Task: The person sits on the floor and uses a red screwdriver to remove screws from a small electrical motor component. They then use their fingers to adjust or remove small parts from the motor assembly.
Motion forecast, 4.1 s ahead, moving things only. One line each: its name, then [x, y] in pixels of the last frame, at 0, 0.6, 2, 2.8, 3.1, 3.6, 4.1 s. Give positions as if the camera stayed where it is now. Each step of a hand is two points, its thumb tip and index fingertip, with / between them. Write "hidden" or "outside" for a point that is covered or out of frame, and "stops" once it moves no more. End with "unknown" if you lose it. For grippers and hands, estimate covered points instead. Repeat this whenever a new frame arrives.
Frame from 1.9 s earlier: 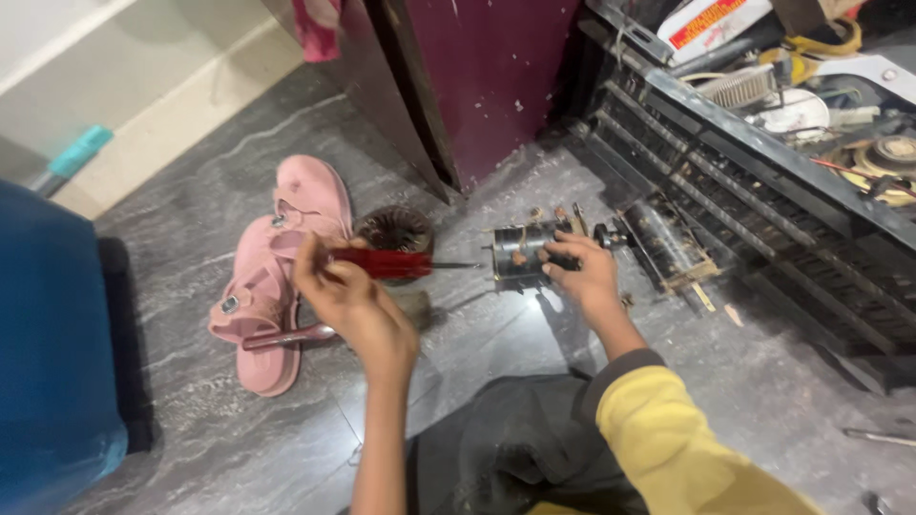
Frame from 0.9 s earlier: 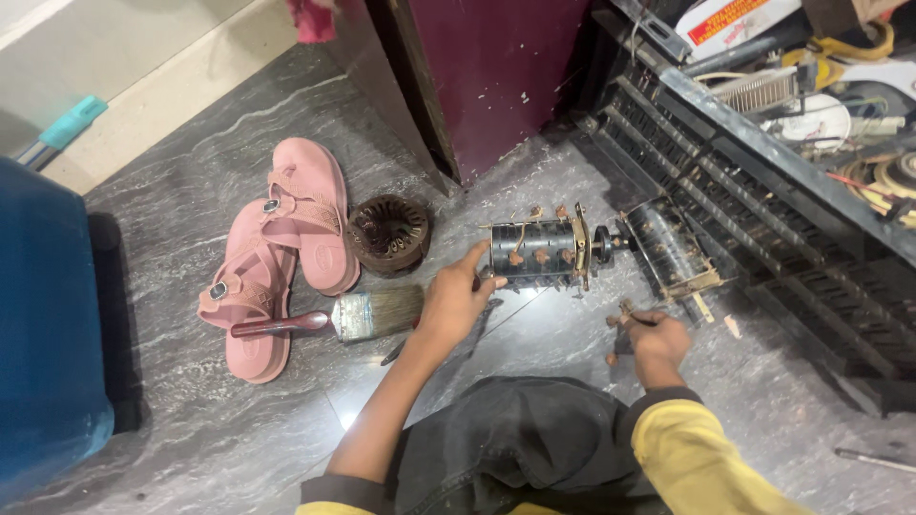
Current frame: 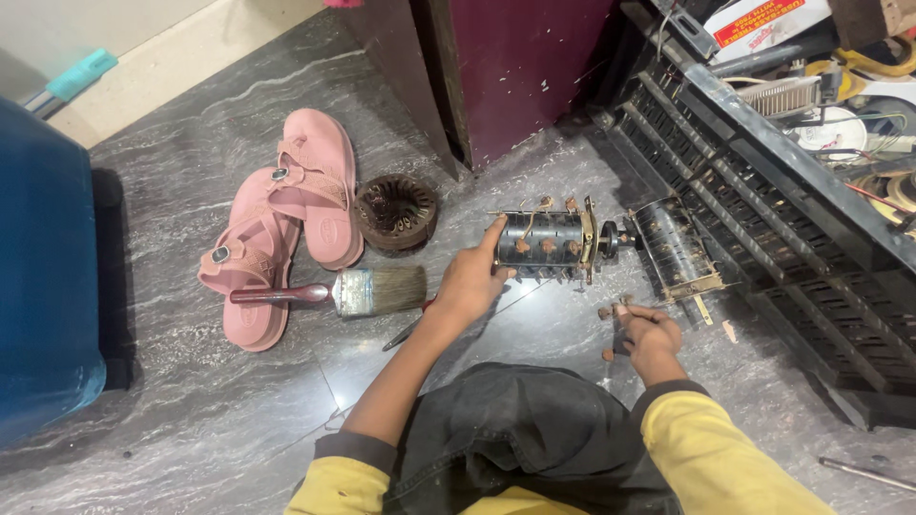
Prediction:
small metal terminal clamp with screw: [621, 305] hidden [616, 297] [545, 282] [519, 269] [518, 260] [515, 261]
left hand: [511, 276]/[499, 217] [518, 289]/[500, 220] [521, 288]/[524, 247] [512, 297]/[520, 260] [512, 284]/[510, 267] [513, 268]/[520, 249] [513, 266]/[514, 251]
right hand: [611, 300]/[624, 302] [624, 288]/[643, 310] [606, 279]/[609, 273] [551, 282]/[551, 272] [533, 269]/[532, 261] [528, 261]/[526, 254] [527, 263]/[528, 254]

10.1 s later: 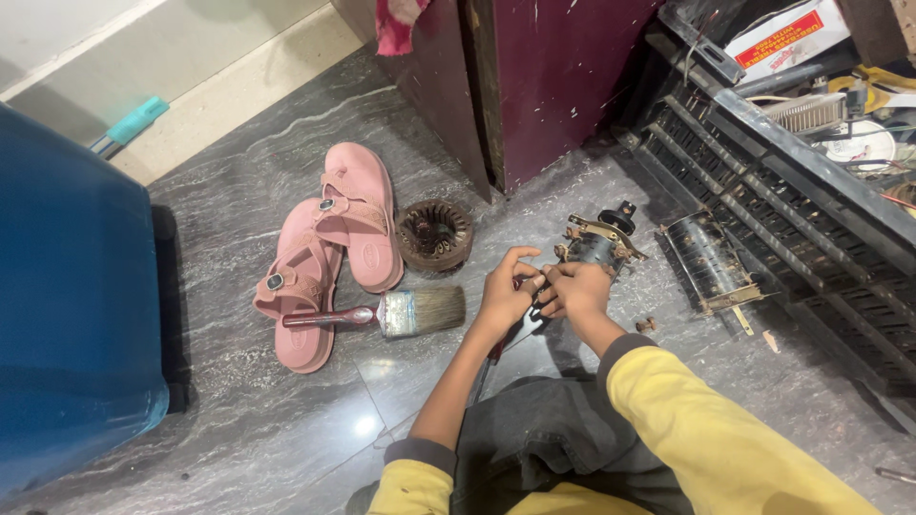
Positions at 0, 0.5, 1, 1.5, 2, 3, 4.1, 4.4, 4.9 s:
left hand: [541, 281]/[538, 253] [533, 275]/[537, 252] [535, 276]/[535, 254] [536, 275]/[531, 250] [532, 275]/[519, 247] [535, 274]/[527, 253] [495, 300]/[507, 269] [520, 301]/[533, 271] [528, 297]/[539, 255]

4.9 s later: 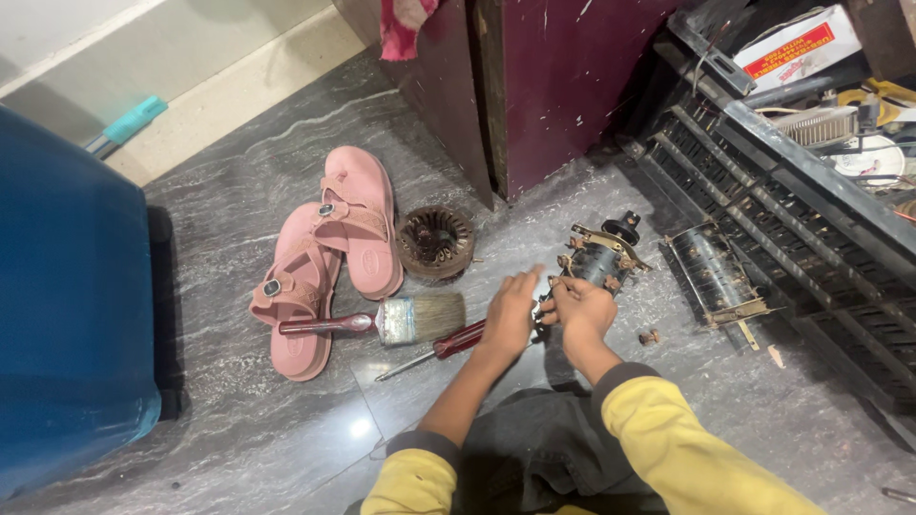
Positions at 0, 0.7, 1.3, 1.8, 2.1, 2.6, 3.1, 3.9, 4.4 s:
left hand: [527, 303]/[539, 261] [529, 309]/[546, 264] [495, 299]/[504, 256] [497, 304]/[507, 269] [519, 298]/[517, 259] [557, 277]/[537, 244] [555, 272]/[533, 246] stops

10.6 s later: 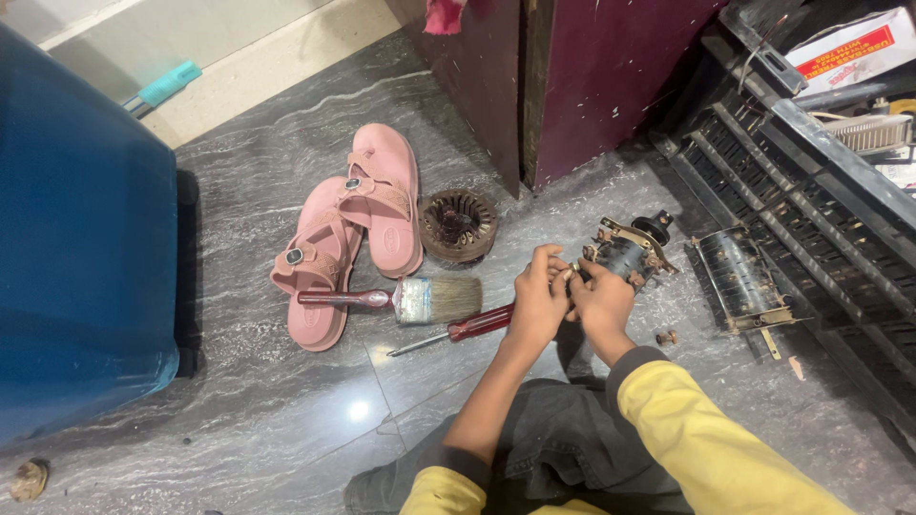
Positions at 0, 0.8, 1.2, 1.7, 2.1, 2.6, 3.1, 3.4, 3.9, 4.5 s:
red-handled screwdriver: [457, 330] [457, 330] [457, 330] [457, 330] [457, 330] [457, 330] [459, 329] [472, 252] [464, 282] [470, 279]
left hand: [562, 274]/[559, 249] [558, 278]/[559, 244] [556, 273]/[551, 240] [561, 276]/[548, 235] [556, 260]/[535, 234] [565, 275]/[545, 237] [490, 333]/[513, 290] [480, 265]/[457, 208] [434, 259]/[420, 261] [413, 270]/[401, 274]
right hand: [571, 275]/[579, 261] [572, 275]/[574, 266] [571, 277]/[571, 269] [570, 276]/[573, 264] [570, 274]/[573, 264] [570, 274]/[573, 262] [555, 278]/[573, 262] [551, 271]/[567, 282] [555, 269]/[566, 274] [562, 270]/[561, 256]

